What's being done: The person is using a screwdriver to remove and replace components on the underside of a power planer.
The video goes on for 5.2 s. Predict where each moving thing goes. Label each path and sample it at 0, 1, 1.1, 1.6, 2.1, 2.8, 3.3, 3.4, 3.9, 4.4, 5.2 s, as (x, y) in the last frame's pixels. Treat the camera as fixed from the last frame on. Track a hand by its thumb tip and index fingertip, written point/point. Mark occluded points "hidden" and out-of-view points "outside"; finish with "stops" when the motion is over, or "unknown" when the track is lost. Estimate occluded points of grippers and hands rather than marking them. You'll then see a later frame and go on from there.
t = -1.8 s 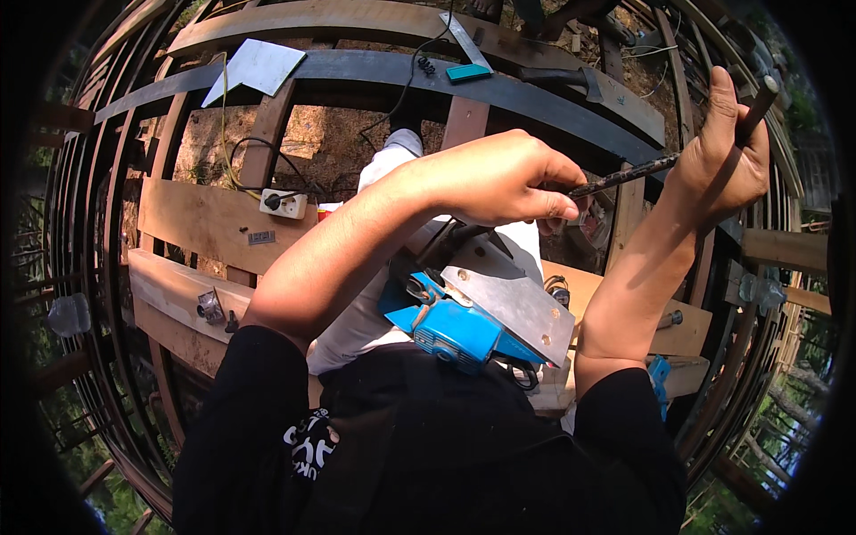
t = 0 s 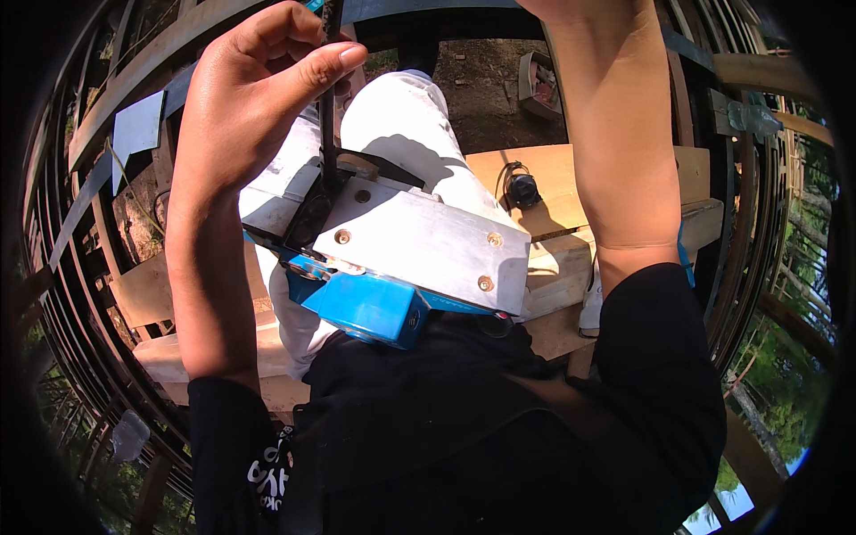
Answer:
long T-handle socket wrench: (329, 27) (376, 36) (374, 37) (370, 24) (337, 55) (318, 19) outside outside outside (318, 24) (406, 44)
left hand: (347, 62)/(332, 55) (366, 94)/(364, 68) (368, 102)/(358, 73) (364, 103)/(366, 68) (321, 149)/(334, 103) (297, 131)/(336, 127) (318, 135)/(355, 131) (318, 144)/(358, 146) (303, 131)/(324, 118) (325, 125)/(331, 105) (317, 288)/(313, 250)

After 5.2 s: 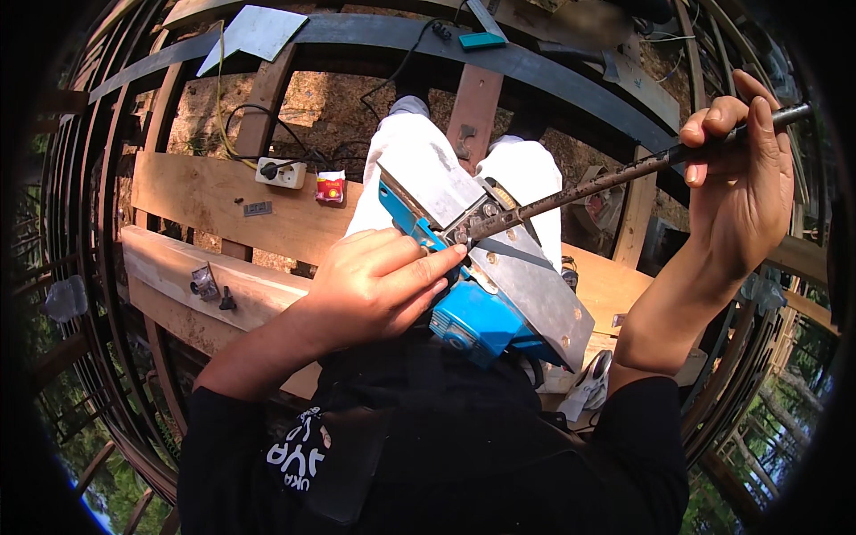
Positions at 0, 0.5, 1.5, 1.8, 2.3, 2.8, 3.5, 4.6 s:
long T-handle socket wrench: (635, 170) (628, 163) (667, 158) (670, 153) (683, 141) (709, 135) (741, 122) (627, 185)
blue power planer: (484, 278) (481, 275) (491, 287) (500, 289) (495, 300) (517, 319) (517, 319) (477, 282)
left hand: (429, 282)/(461, 251) (414, 275)/(449, 243) (565, 218)/(543, 211) (566, 217)/(544, 212) (573, 197)/(556, 197) outside/(746, 21) unknown
right hand: (767, 117)/(726, 66) (745, 104)/(710, 76) unknown

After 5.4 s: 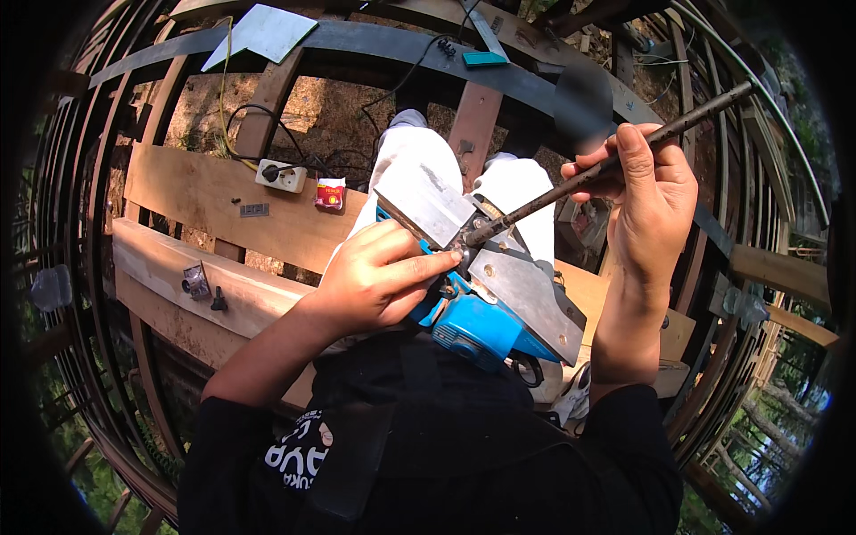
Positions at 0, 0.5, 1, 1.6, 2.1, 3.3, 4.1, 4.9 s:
long T-handle socket wrench: (602, 167) (620, 148) (632, 121) (580, 156) (606, 119) (636, 148) (614, 143) (629, 143)
blue power planer: (484, 284) (486, 282) (484, 283) (484, 283) (488, 292) (487, 284) (488, 269) (492, 299)
right hand: (629, 129)/(611, 131) (606, 131)/(589, 136) (552, 146)/(540, 147) unknown

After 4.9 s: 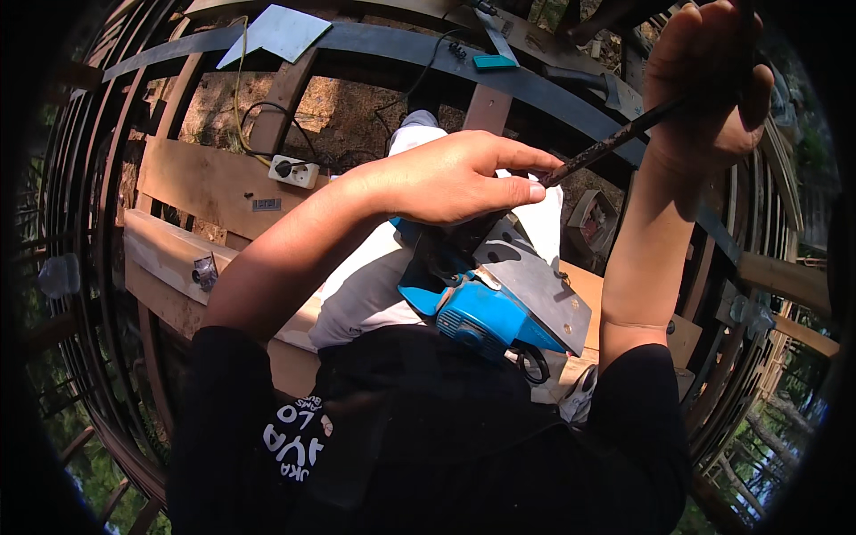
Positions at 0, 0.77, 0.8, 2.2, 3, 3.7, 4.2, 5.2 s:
long T-handle socket wrench: (622, 135) (591, 144) (591, 146) (591, 131) (715, 233) (594, 324) (587, 321) (633, 301)
blue power planer: (492, 288) (492, 288) (492, 288) (492, 288) (498, 282) (502, 286) (513, 286) (504, 278)
left hand: (537, 198)/(546, 177) (537, 194)/(529, 161) (537, 200)/(529, 170) (506, 204)/(495, 185) (467, 231)/(464, 208) (447, 225)/(458, 206) (460, 233)/(470, 215) (472, 234)/(467, 211)

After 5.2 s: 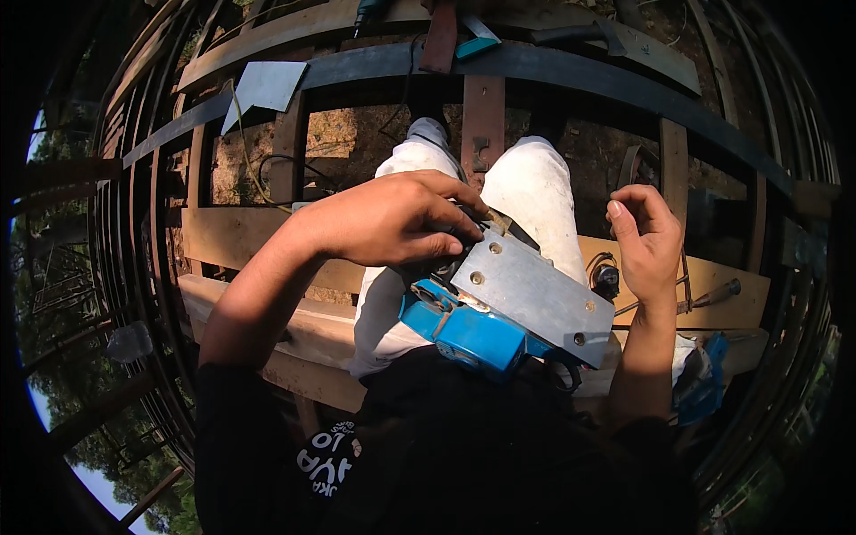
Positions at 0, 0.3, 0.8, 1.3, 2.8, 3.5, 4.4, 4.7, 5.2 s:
blue power planer: (502, 297) (499, 300) (493, 303) (495, 301) (486, 299) (486, 303) (491, 301) (490, 310) (496, 279)
left hand: (461, 255)/(455, 229) (461, 248)/(461, 223) (460, 255)/(455, 236) (463, 253)/(449, 228) (469, 250)/(454, 224) (475, 255)/(460, 223) (472, 248)/(469, 221) (459, 244)/(482, 234) (283, 153)/(283, 141)
right hand: (611, 205)/(614, 204) (588, 212)/(591, 206) (537, 266)/(541, 243) (529, 265)/(531, 243) (523, 265)/(525, 242) (523, 260)/(524, 236) (524, 255)/(527, 234) (524, 255)/(525, 234) (540, 250)/(538, 231)

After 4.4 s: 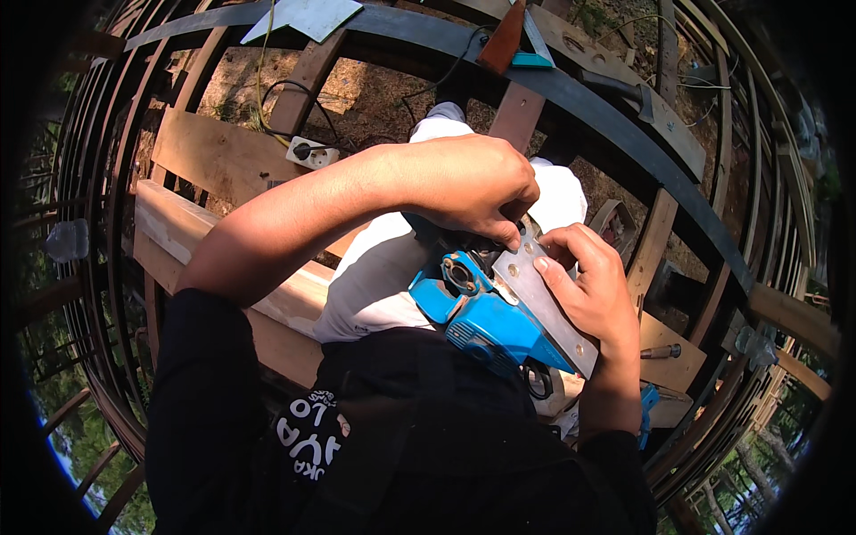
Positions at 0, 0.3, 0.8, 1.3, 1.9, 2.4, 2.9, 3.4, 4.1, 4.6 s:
blue power planer: (502, 297) (497, 305) (501, 277) (504, 276) (476, 269) (489, 283) (487, 286) (493, 291) stops
small dark bolt: hidden hidden (328, 60) hidden hidden (303, 168) (303, 168) (303, 168) hidden hidden
left hand: (501, 241)/(503, 216) (490, 234)/(511, 231) (342, 75)/(343, 64) (280, 168)/(275, 168) (312, 154)/(313, 140) (450, 287)/(466, 257) (440, 292)/(471, 267) (448, 263)/(512, 191) (449, 256)/(513, 218) (453, 250)/(519, 220)
right hand: (543, 263)/(549, 245) (542, 263)/(547, 245) (554, 264)/(558, 246) (556, 266)/(562, 252) (508, 283)/(506, 243) (498, 279)/(508, 257) (505, 279)/(502, 249) (503, 284)/(497, 259) (514, 288)/(498, 263) (519, 294)/(500, 262)

